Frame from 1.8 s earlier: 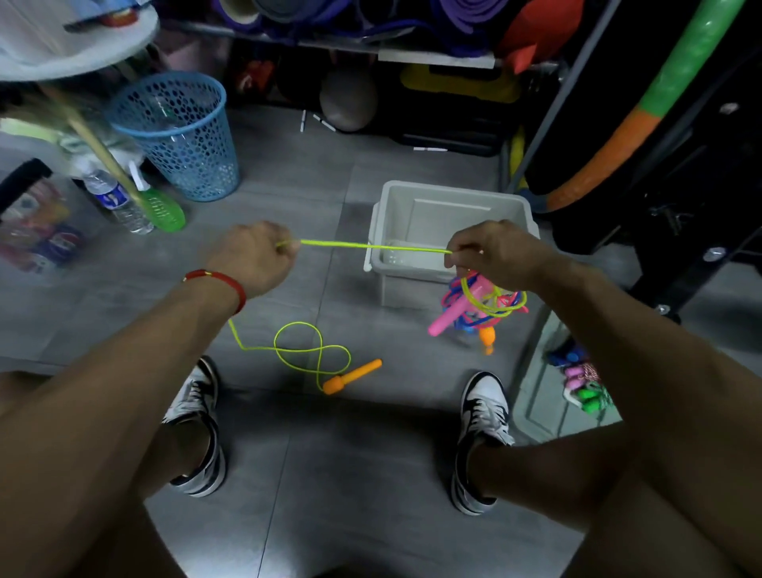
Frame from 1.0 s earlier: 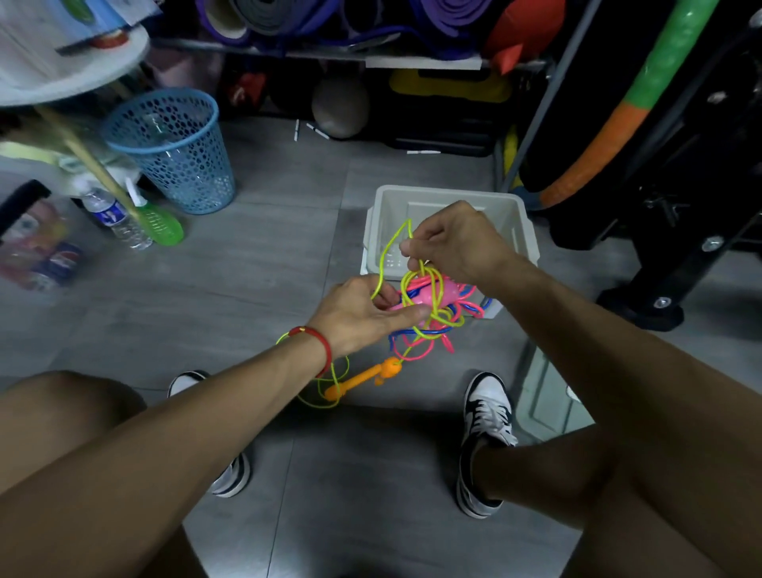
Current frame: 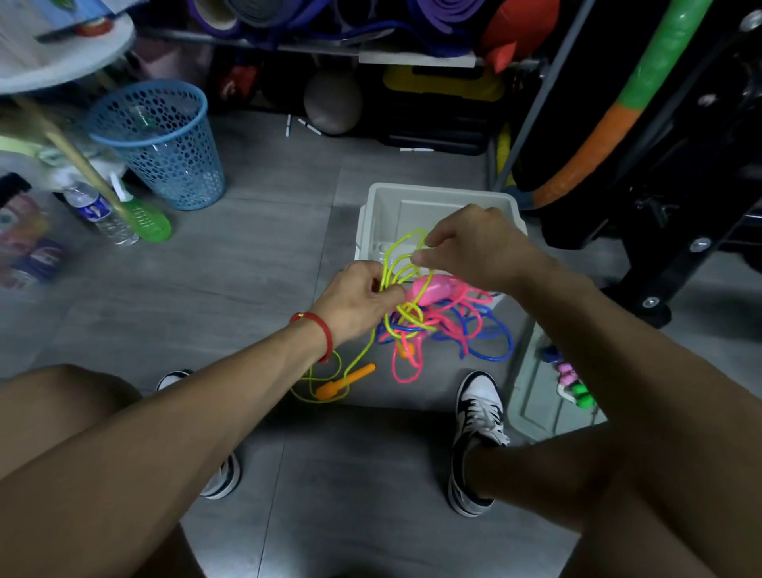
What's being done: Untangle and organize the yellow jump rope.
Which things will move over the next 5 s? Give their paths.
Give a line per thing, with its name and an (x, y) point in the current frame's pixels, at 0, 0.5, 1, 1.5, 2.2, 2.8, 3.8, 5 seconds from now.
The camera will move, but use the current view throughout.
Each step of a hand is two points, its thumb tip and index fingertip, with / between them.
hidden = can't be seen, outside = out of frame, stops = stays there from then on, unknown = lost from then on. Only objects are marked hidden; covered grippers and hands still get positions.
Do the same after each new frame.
yellow jump rope with orange handles: (402, 298) (400, 310) (399, 312) (415, 322) (433, 314) (413, 299) (400, 278) (373, 473)
tangled pink and blue jump ropes: (443, 312) (417, 336) (412, 342) (416, 361) (436, 360) (389, 369) (367, 388) (367, 388)
left hand: (410, 284)/(390, 298) (409, 295)/(395, 295) (389, 304)/(382, 300) (395, 311)/(390, 306) (423, 318)/(406, 314) (411, 313)/(396, 311) (353, 303)/(347, 311) (353, 445)/(330, 462)
right hand: (413, 257)/(432, 258) (424, 305)/(424, 297) (447, 284)/(450, 290) (476, 260)/(478, 275) (463, 220)/(461, 248) (466, 245)/(487, 250) (511, 232)/(510, 235) (402, 377)/(387, 373)

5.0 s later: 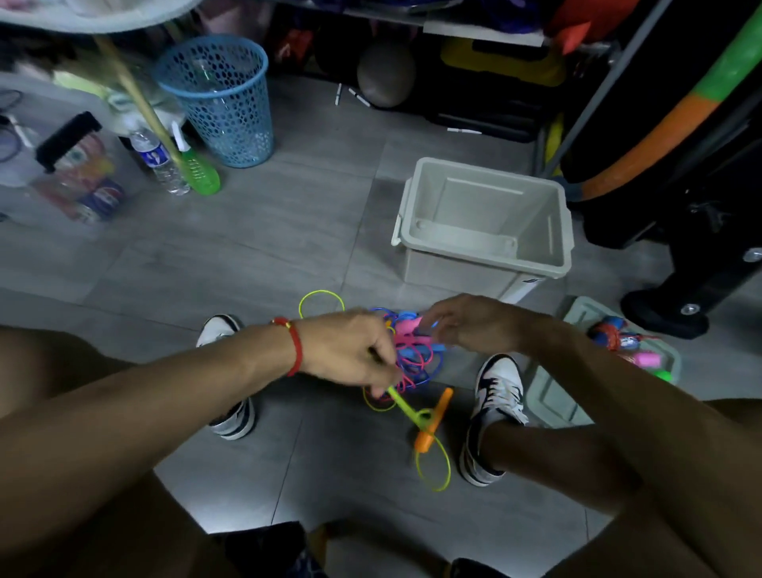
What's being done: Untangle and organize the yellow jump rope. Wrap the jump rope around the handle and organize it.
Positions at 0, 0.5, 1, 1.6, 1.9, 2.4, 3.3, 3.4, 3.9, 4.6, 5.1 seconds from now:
yellow jump rope with orange handles: (411, 411) (345, 375) (347, 384) (360, 226) (346, 237) (318, 211) (309, 220) (316, 233) (322, 304) (379, 246) (324, 226)
tangled pink and blue jump ropes: (408, 349) (408, 349) (386, 351) (386, 366) (386, 366) (386, 366) (386, 366) (386, 366) (417, 370) (418, 378) (418, 378)
right hand: (438, 338)/(424, 334) (390, 341)/(377, 325) (367, 315)/(367, 317) (518, 284)/(526, 285) (478, 214)/(478, 233) (363, 253)/(389, 270) (392, 323)/(411, 337) (402, 318)/(412, 333) (377, 277)/(390, 292) (502, 288)/(493, 295) (389, 269)/(379, 279)

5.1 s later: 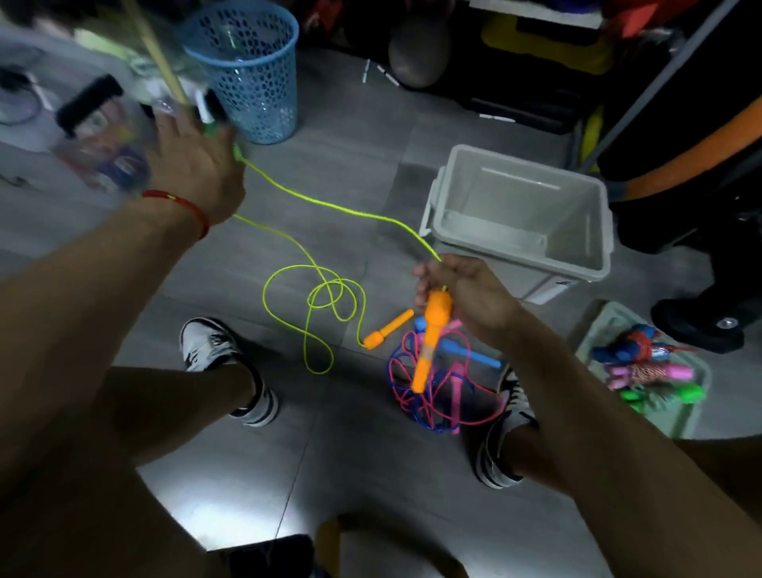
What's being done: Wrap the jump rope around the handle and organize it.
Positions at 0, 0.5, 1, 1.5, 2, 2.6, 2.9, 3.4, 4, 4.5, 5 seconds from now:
yellow jump rope with orange handles: (363, 214) (311, 276) (332, 274) (408, 277) (457, 278) (448, 236) (449, 235) (419, 150) (384, 125) (394, 212) (458, 316)
left hand: (216, 165)/(212, 149) (321, 291)/(316, 298) (326, 272)/(324, 276) (411, 281)/(424, 282) (459, 307)/(467, 296) (436, 262)/(449, 280) (437, 272)/(442, 288) (416, 191)/(439, 195) (395, 159)/(408, 166) (369, 240)/(378, 236) (423, 326)/(420, 317)
right hand: (429, 265)/(418, 276) (363, 308)/(367, 315) (367, 304)/(372, 301) (438, 235)/(433, 232) (478, 206)/(453, 213) (491, 160)/(482, 175) (488, 132)/(488, 179) (476, 153)/(468, 177) (434, 205)/(443, 242) (494, 195)/(496, 199) (461, 238)/(464, 229)

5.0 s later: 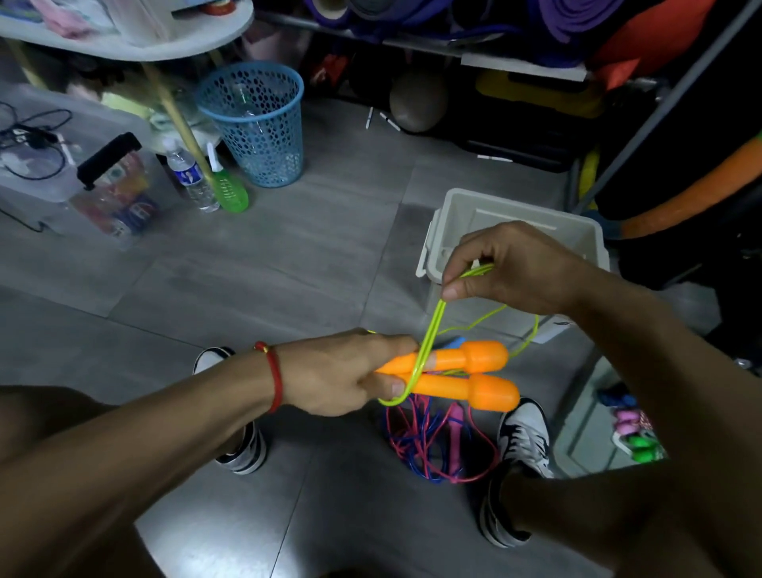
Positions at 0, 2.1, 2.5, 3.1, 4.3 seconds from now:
yellow jump rope with orange handles: (438, 373) (460, 398) (474, 356) (386, 276) (401, 260)
right hand: (439, 295)/(443, 285) (434, 324)/(427, 314) (423, 325)/(416, 332) (411, 305)/(408, 342) (428, 301)/(435, 316)

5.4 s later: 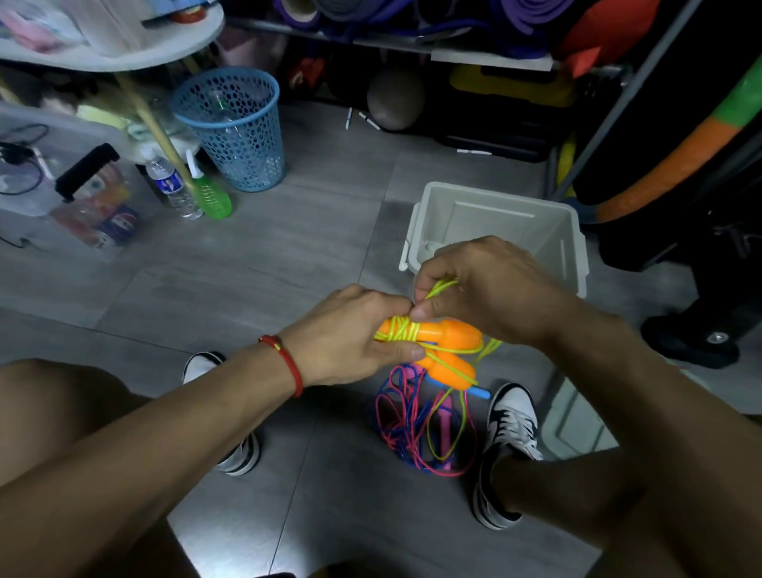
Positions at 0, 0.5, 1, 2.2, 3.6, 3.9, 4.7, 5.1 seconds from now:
yellow jump rope with orange handles: (429, 341) (440, 348) (375, 263) (423, 343) (383, 292) (416, 328) (412, 295) (375, 276)
left hand: (426, 351)/(397, 338) (429, 379)/(434, 300) (371, 274)/(371, 279) (428, 357)/(409, 331) (393, 306)/(383, 285) (421, 345)/(415, 316) (403, 326)/(410, 266) (372, 279)/(362, 258)
right hand: (403, 317)/(415, 299) (427, 303)/(424, 303) (398, 293)/(394, 320) (413, 326)/(421, 307) (403, 307)/(412, 294) (415, 302)/(426, 284) (429, 303)/(432, 311) (399, 311)/(390, 339)

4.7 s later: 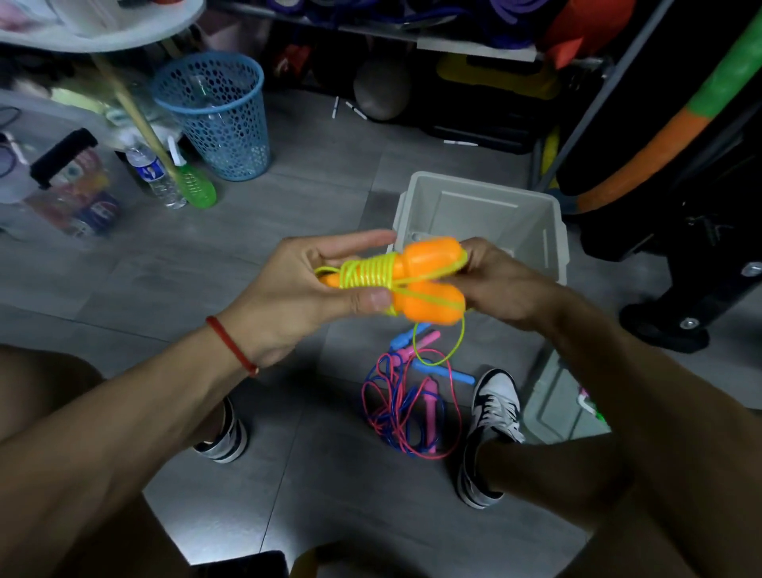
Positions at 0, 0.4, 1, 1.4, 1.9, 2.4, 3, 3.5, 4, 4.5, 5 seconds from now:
yellow jump rope with orange handles: (395, 277) (360, 259) (396, 250) (378, 263) (367, 225) (402, 240) (362, 220) (382, 209) (371, 216) (360, 201) (406, 208)
left hand: (385, 305)/(392, 247) (356, 262)/(346, 242) (383, 264)/(387, 227) (383, 252)/(403, 265) (372, 238)/(360, 232) (402, 272)/(393, 213) (365, 243)/(368, 244) (376, 248)/(358, 197) (383, 240)/(407, 227) (364, 227)/(364, 224) (410, 267)/(387, 194)
right hand: (412, 284)/(415, 294) (383, 293)/(374, 320) (401, 223)/(394, 281) (390, 262)/(385, 288) (403, 251)/(390, 288) (393, 227)/(418, 266) (390, 254)/(379, 278) (375, 220)/(402, 262) (387, 217)/(376, 239) (411, 234)/(390, 252) (387, 209)/(413, 261)

